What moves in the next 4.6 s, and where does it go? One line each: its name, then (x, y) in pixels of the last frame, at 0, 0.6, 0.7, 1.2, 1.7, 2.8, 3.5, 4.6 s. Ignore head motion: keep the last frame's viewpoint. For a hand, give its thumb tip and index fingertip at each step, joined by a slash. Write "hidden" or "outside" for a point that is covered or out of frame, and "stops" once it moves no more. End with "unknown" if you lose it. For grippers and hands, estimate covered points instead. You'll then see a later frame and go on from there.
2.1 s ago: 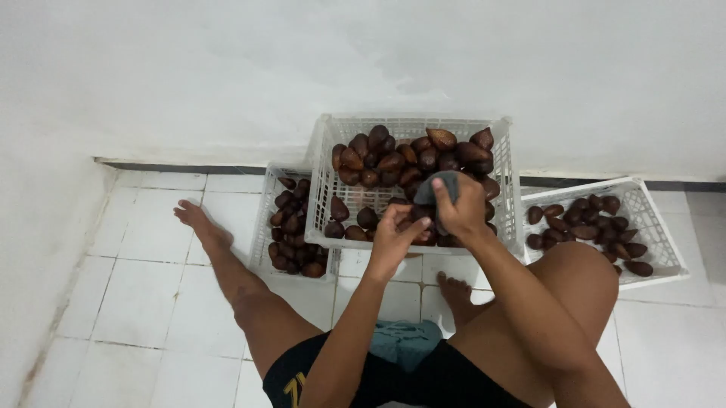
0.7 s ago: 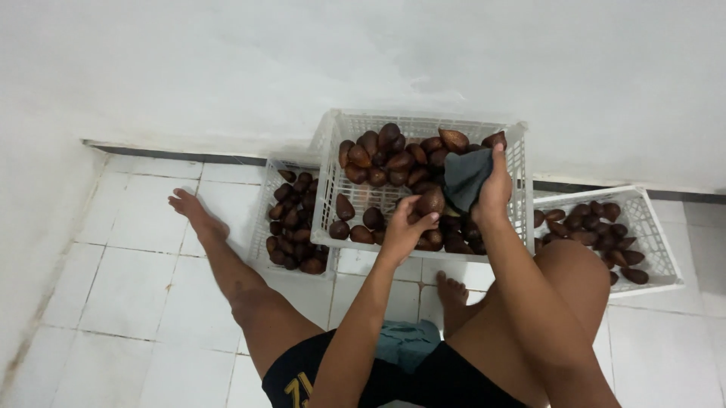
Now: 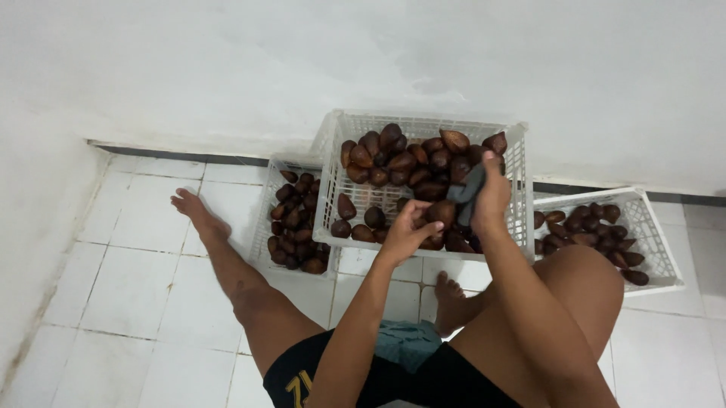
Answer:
gray and yellow cloth: (467, 190) (454, 196) (454, 196) (474, 184) (456, 195) (470, 186) (448, 189) (427, 190)
brown salak fruit: (440, 214) (438, 212) (440, 213) (437, 208) (437, 215) (430, 204) (431, 211) (425, 213)
left hand: (441, 223)/(431, 205) (446, 224)/(435, 197) (450, 228)/(437, 204) (442, 219)/(434, 201) (443, 224)/(435, 211) (424, 211)/(425, 198) (427, 211)/(433, 204) (431, 214)/(429, 207)
right hand: (486, 149)/(474, 171) (469, 159)/(460, 180) (474, 162)/(460, 181) (510, 146)/(489, 160) (472, 156)/(463, 176) (504, 151)/(485, 165) (472, 164)/(455, 191) (432, 177)/(434, 179)

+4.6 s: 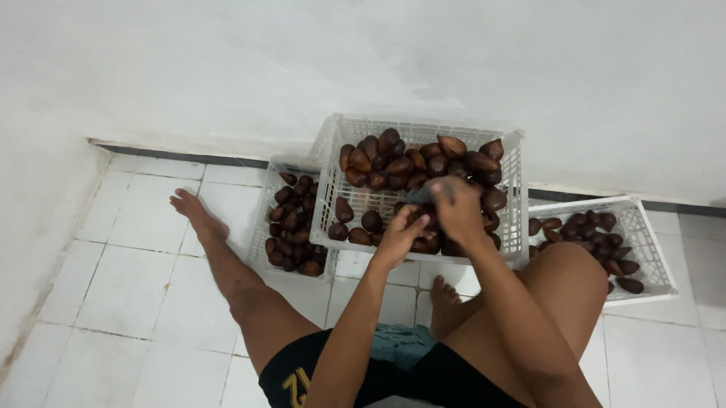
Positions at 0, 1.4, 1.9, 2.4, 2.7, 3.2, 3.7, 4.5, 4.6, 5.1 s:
gray and yellow cloth: (424, 194) (426, 195) (433, 192) (448, 205) (435, 201) (455, 190) (428, 200) (413, 209) (419, 204) (423, 194)
left hand: (428, 217)/(426, 211) (428, 214)/(429, 212) (429, 221)/(426, 208) (423, 215)/(424, 206) (433, 224)/(417, 203) (429, 219)/(420, 197) (430, 223)/(416, 206) (421, 214)/(418, 201) (429, 219)/(425, 204) (428, 214)/(432, 210)
right hand: (430, 181)/(431, 183) (426, 188)/(431, 185) (427, 181)/(440, 191) (461, 165)/(454, 184) (428, 182)/(432, 197) (458, 164)/(460, 183) (426, 179)/(432, 203) (403, 210)/(403, 199) (414, 195)/(413, 197) (427, 191)/(422, 186)

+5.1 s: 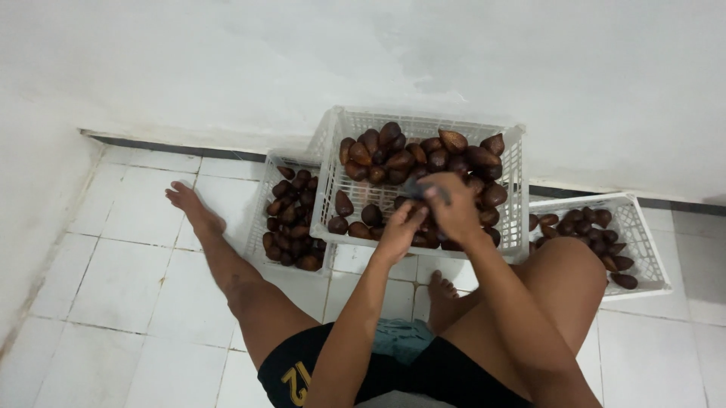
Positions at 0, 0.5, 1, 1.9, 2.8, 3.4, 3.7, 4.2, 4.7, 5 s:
gray and yellow cloth: (422, 188) (445, 194) (428, 211) (389, 261) (293, 255) (256, 215) (293, 216) (395, 193) (453, 175) (547, 152)
brown salak fruit: (417, 209) (434, 218) (411, 218) (354, 239) hidden hidden hidden hidden hidden hidden
left hand: (427, 208)/(431, 204) (436, 218)/(437, 216) (404, 198)/(404, 193) (325, 212)/(330, 215) (204, 178)/(210, 171) (239, 191)/(240, 187) (294, 210)/(294, 200) (383, 188)/(386, 174) (403, 167)/(405, 162) (434, 204)/(423, 196)
right hand: (426, 185)/(421, 180) (457, 162)/(449, 191) (407, 208)/(419, 182) (367, 249)/(372, 229) (286, 225)/(311, 234) (264, 217)/(266, 199) (291, 209)/(291, 180) (394, 222)/(422, 162) (453, 184)/(462, 163) (537, 163)/(563, 141)

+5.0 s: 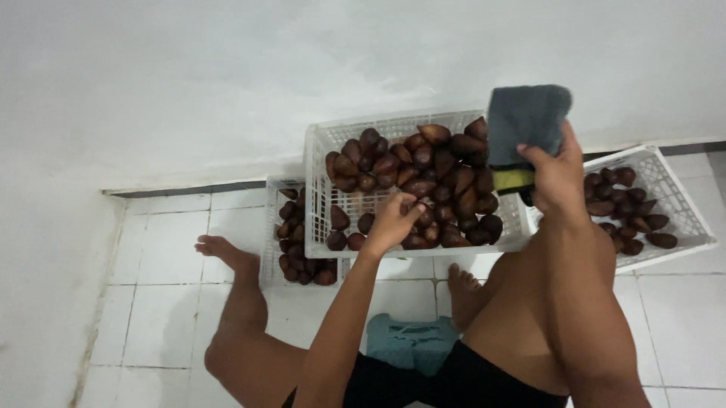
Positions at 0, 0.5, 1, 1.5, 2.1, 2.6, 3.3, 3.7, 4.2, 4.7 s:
gray and yellow cloth: (525, 133) (547, 119) (506, 130) (436, 175) (462, 170) (446, 150) (405, 181) (442, 154) (391, 191) (399, 190)
brown salak fruit: hidden hidden (440, 189) (432, 200) (454, 205) (432, 202) (409, 209) (396, 199) (395, 216) (405, 218)
left hand: (424, 205)/(415, 198) (482, 210)/(455, 198) (444, 205)/(427, 189) (432, 211)/(430, 202) (468, 224)/(443, 201) (441, 212)/(425, 201) (414, 216)/(407, 197) (396, 209)/(384, 194) (399, 222)/(399, 209) (409, 225)/(405, 208)
right hand: (518, 145)/(540, 117) (538, 133)/(560, 110) (501, 153)/(522, 113) (462, 171)/(439, 151) (477, 137)/(468, 151) (464, 156)/(467, 140) (413, 175)/(422, 191) (470, 129)/(451, 142) (396, 187)/(409, 204) (403, 184)/(419, 202)

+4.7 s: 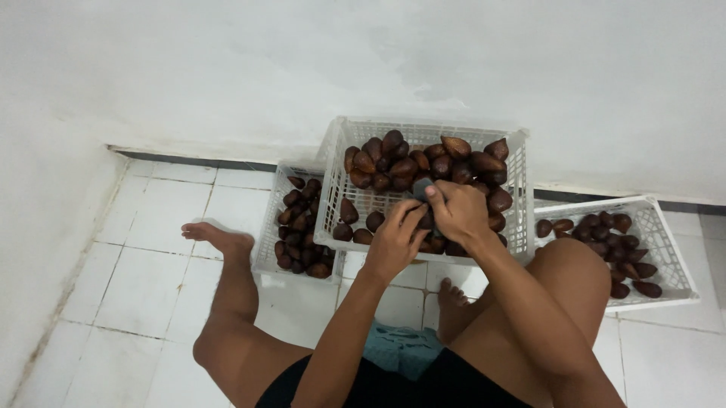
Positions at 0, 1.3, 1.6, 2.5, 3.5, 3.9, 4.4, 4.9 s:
gray and yellow cloth: (422, 190) (461, 203) (479, 187) (447, 200) (437, 210) (437, 206) (453, 196) (419, 208)
brown salak fruit: (424, 218) (436, 233) (418, 213) (410, 207) (428, 219) (429, 219) (409, 207) (407, 227)
left hand: (427, 226)/(427, 208) (444, 245)/(426, 228) (420, 220)/(412, 207) (418, 213)/(400, 205) (428, 226)/(433, 208) (425, 224)/(429, 207) (399, 212)/(399, 202) (410, 228)/(412, 215)
right hand: (429, 185)/(438, 206) (461, 165)/(461, 194) (517, 147)/(489, 160) (470, 163)/(458, 173) (424, 166)/(429, 189) (433, 163)/(428, 177) (472, 154)/(476, 176) (405, 201)/(407, 196)

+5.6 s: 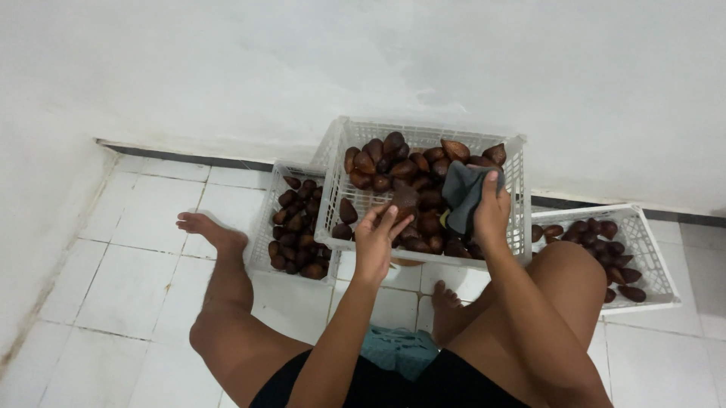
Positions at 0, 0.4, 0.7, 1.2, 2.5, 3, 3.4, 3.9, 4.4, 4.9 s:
gray and yellow cloth: (464, 195) (429, 202) (443, 216) (456, 204) (441, 236) (467, 206) (447, 235) (382, 269) (309, 283) (321, 266)
brown salak fruit: (404, 203) (409, 221) (425, 226) (416, 214) (423, 220) (430, 217) (423, 239) (344, 248) (276, 269) hidden
left hand: (393, 208)/(397, 206) (422, 220)/(417, 210) (427, 234)/(425, 215) (407, 220)/(409, 211) (430, 235)/(418, 213) (428, 227)/(427, 212) (428, 245)/(429, 225) (347, 263)/(343, 235) (265, 246)/(267, 239) (221, 226)/(218, 223)
right hand: (489, 158)/(468, 180) (422, 211)/(420, 185) (450, 182)/(443, 213) (478, 173)/(463, 190) (442, 184)/(437, 201) (477, 189)/(466, 183) (438, 202)/(435, 221) (357, 256)/(351, 223) (282, 272)/(288, 255) (303, 254)/(315, 243)

